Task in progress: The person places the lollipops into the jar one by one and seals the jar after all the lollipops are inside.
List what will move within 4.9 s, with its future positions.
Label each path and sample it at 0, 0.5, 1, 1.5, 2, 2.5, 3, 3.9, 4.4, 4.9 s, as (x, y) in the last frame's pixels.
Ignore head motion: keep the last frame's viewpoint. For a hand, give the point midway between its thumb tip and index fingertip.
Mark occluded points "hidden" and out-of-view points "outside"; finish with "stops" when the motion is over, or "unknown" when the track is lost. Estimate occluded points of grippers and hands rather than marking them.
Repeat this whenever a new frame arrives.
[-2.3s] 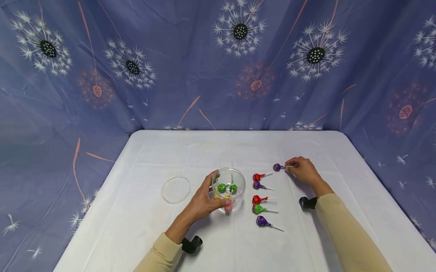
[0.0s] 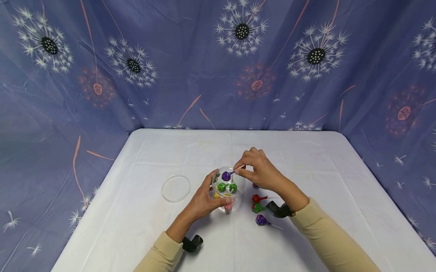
purple lollipop: (227, 176) (227, 186) (225, 192) stops
purple lollipop: (262, 221) (262, 221) (262, 221) (262, 221) (262, 221) (262, 221) (264, 221) (264, 207) (255, 182) (236, 176)
right hand: (239, 173) (231, 182) (237, 179) (266, 190) (277, 215) (277, 226) (276, 228) (278, 214) (269, 180) (242, 171)

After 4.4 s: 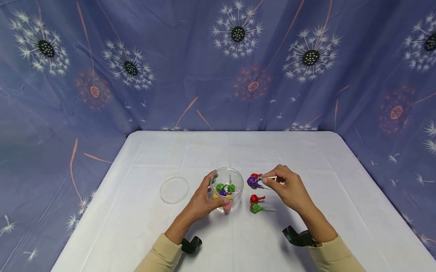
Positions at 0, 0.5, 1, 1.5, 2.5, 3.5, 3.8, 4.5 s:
purple lollipop: (253, 181) (233, 176) (224, 181) (226, 187) stops
right hand: (266, 180) (240, 171) (228, 178) (228, 177) (266, 192) (272, 211) (272, 211) (271, 206)

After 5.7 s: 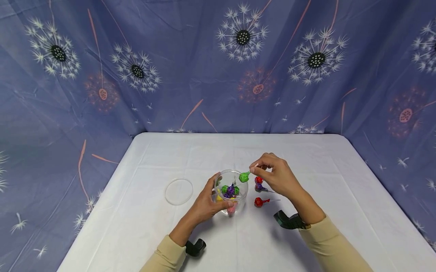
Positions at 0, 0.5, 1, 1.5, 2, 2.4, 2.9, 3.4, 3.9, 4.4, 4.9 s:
green lollipop: (245, 177) (232, 183) (226, 193) hidden hidden hidden hidden hidden hidden hidden hidden
red lollipop: (260, 202) (260, 202) (260, 202) (260, 202) (260, 202) (260, 202) (260, 202) (261, 202) (261, 202) (262, 195) (260, 180)
right hand: (254, 170) (236, 176) (227, 188) (237, 178) (257, 177) (266, 185) (274, 197) (276, 203) (276, 206) (276, 197) (274, 179)

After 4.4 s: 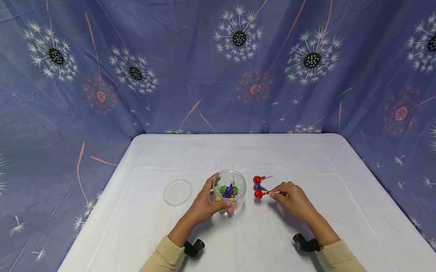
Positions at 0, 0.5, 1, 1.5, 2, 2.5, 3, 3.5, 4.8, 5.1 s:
red lollipop: (260, 194) (257, 179) (255, 176) (235, 179) (226, 190) (228, 198) stops
right hand: (274, 197) (271, 178) (257, 167) (236, 172) (228, 184) (236, 176) (258, 176) (268, 184) (271, 191) (272, 189)

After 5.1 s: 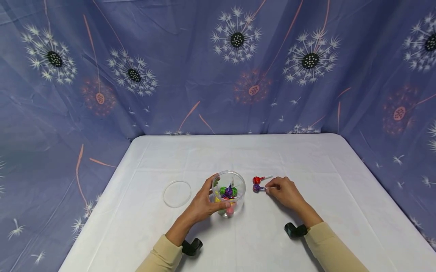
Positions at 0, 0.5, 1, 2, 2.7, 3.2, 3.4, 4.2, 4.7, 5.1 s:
purple lollipop: (258, 189) (258, 181) (249, 172) (227, 182) (224, 191) stops
right hand: (271, 190) (270, 181) (262, 169) (233, 177) (226, 185) (237, 173) (247, 168) (266, 172) (270, 177) (269, 178)

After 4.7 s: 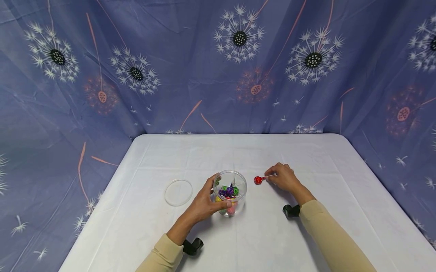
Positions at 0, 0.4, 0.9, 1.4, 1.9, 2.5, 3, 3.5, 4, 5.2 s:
red lollipop: (259, 180) (259, 180) (258, 177) (258, 171) (252, 170) (239, 179) (234, 188) (233, 195) stops
right hand: (271, 177) (271, 178) (271, 176) (267, 167) (258, 163) (242, 173) (236, 185) (235, 184) (244, 175) (237, 189)

